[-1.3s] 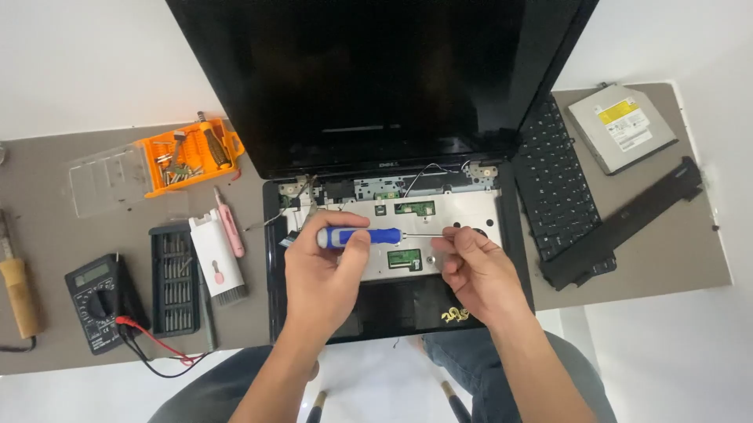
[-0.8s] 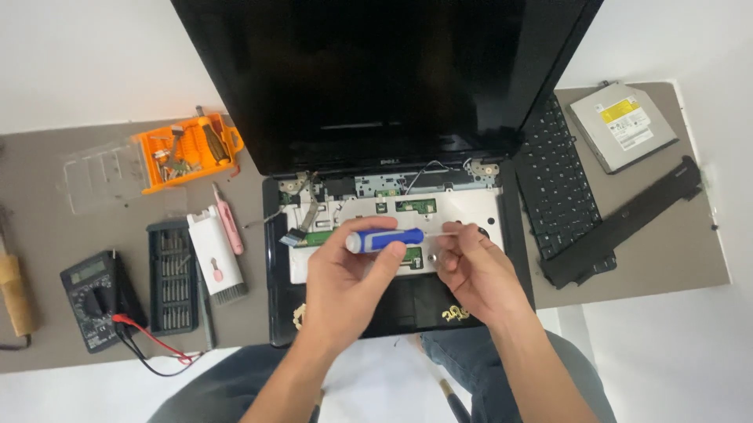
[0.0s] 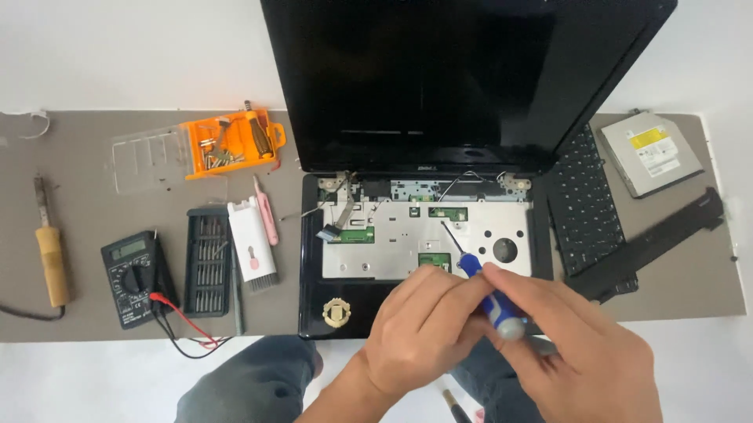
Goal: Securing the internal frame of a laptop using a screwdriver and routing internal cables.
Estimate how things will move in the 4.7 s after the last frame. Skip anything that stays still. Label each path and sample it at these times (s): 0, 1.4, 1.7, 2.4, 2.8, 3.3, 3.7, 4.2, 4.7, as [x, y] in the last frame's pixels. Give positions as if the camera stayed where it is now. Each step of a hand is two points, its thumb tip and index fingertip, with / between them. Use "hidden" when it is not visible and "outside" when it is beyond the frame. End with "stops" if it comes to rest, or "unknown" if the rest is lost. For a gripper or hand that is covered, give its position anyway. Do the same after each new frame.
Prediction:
blue-handled screwdriver: [482, 282] [592, 206] [581, 201] [595, 215] [568, 277] [559, 277] [560, 279] [556, 279] [548, 281]
left hand: [482, 299]/[484, 282] [443, 301]/[444, 249] [442, 302]/[442, 249] [457, 269]/[434, 228] [468, 257]/[470, 252] [458, 254]/[464, 254] [464, 260]/[464, 255] [455, 254]/[460, 249] [441, 249]/[446, 240]
right hand: [496, 320]/[490, 271] [610, 200]/[621, 205] [593, 195]/[613, 192] [632, 195]/[621, 224] [623, 263]/[596, 280] [615, 263]/[589, 279] [612, 266]/[593, 283] [606, 269]/[591, 282] [569, 292]/[580, 283]

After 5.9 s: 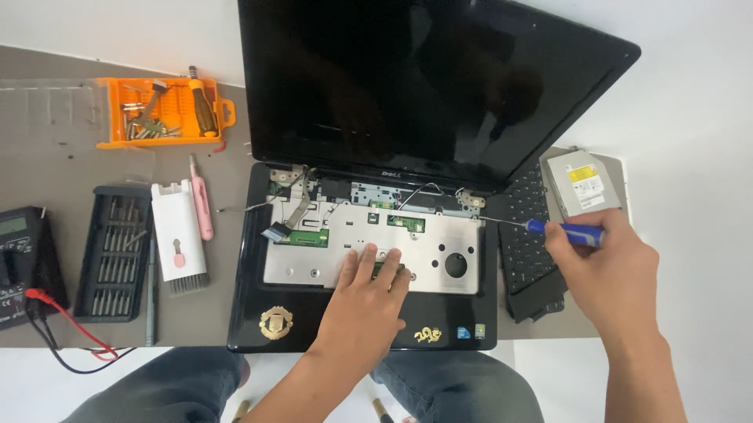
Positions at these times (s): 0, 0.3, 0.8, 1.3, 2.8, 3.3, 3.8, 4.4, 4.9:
blue-handled screwdriver: [542, 228] [542, 230] [532, 215] [528, 205] [521, 213] [515, 205] [525, 201] [525, 207] [535, 207]
right hand: [551, 229]/[571, 229] [551, 230]/[570, 229] [537, 198]/[571, 215] [528, 209]/[529, 190] [534, 190]/[545, 177] [515, 193]/[526, 187] [517, 196]/[527, 166] [536, 185]/[554, 195] [539, 176]/[598, 231]

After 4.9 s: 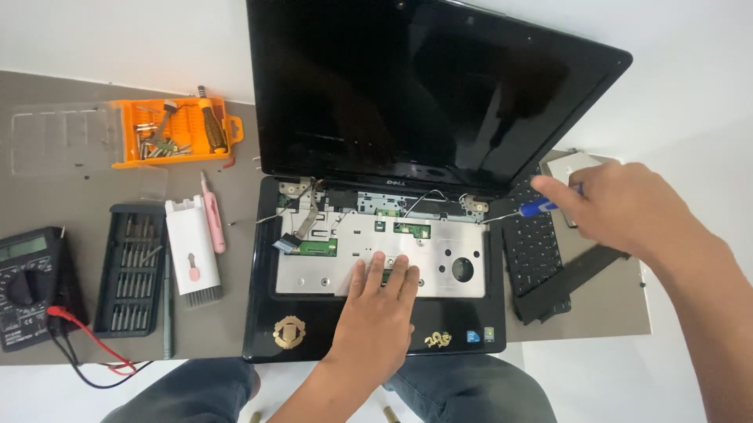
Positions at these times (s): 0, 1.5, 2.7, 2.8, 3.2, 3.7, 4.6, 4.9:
blue-handled screwdriver: [537, 208] [532, 211] [524, 198] [526, 203] [530, 208] [533, 212] [534, 206] [547, 212]
left hand: [409, 324]/[415, 271] [407, 334]/[413, 276] [407, 336]/[413, 273] [406, 337]/[412, 274] [408, 339]/[413, 275] [408, 338]/[414, 273] [405, 335]/[411, 275] [409, 323]/[400, 291]
right hand: [538, 178]/[598, 229] [553, 203]/[574, 203] [534, 189]/[524, 151] [529, 185]/[540, 184] [542, 196]/[597, 230] [561, 174]/[543, 169] [551, 163]/[566, 202] [568, 177]/[574, 200]

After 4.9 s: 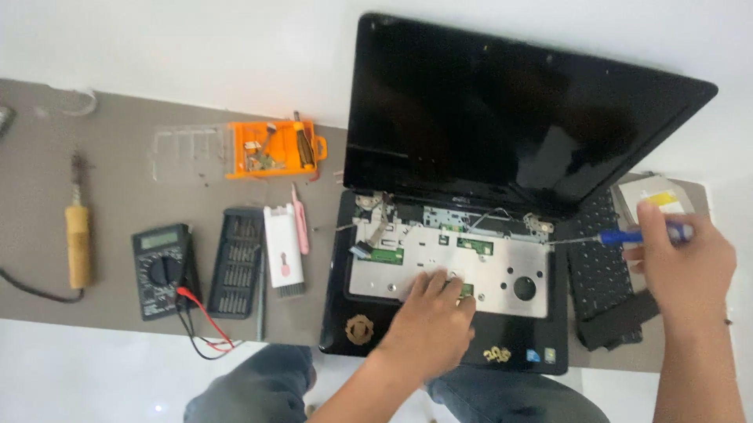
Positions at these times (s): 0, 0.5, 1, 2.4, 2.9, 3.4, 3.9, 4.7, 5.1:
blue-handled screwdriver: [619, 237] [612, 291] [613, 290] [613, 293] [621, 292] [619, 289] [615, 289] [616, 271] [613, 271]
gray display cable with connector: [375, 235] [380, 232] [385, 221] [378, 223] [378, 221] [389, 231] stops
left hand: [471, 333]/[464, 303] [356, 256]/[365, 245] [369, 256]/[388, 228] [378, 252]/[384, 240] [380, 261]/[377, 263] [388, 260]/[406, 252] [396, 257]/[402, 251] [402, 272]/[399, 261] [401, 277]/[393, 262]
right hand: [644, 205]/[650, 228] [653, 275]/[647, 284] [648, 264]/[648, 273] [652, 266]/[642, 271] [663, 264]/[654, 272] [661, 262]/[654, 271] [657, 261]/[646, 269] [643, 267]/[648, 267] [637, 270]/[645, 269]

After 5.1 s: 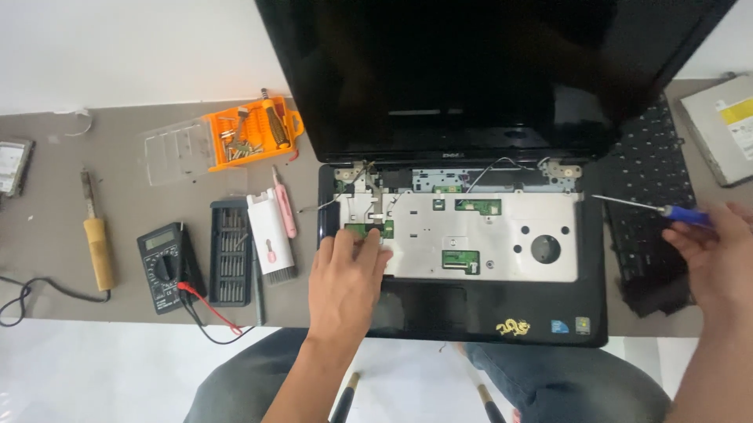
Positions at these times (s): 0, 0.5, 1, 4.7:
left hand: [385, 251]/[373, 236] [351, 249]/[374, 227] [356, 249]/[372, 236] [376, 221]/[389, 203]
right hand: [710, 207]/[723, 205] [708, 202]/[716, 204] [708, 203]/[715, 202] [696, 247]/[705, 234]

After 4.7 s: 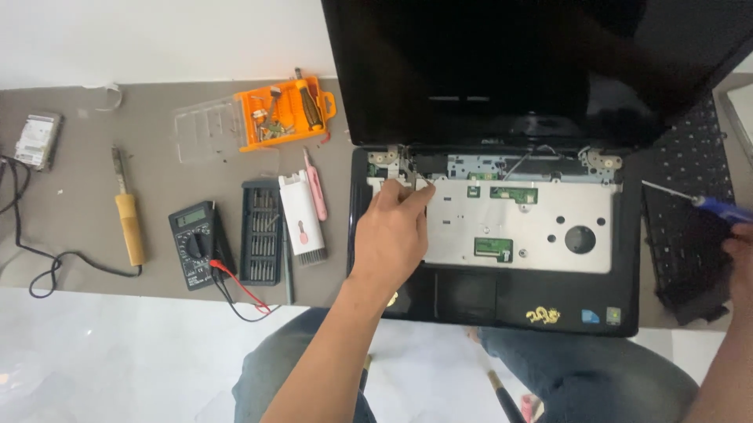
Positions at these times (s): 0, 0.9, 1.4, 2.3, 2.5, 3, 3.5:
left hand: [416, 206]/[429, 188] [403, 205]/[421, 185] [407, 205]/[423, 183] [407, 210]/[414, 203] [409, 220]/[420, 204] [412, 222]/[424, 202] [418, 216]/[422, 199]
right hand: [723, 246]/[735, 232] [739, 238]/outside outside outside outside outside outside

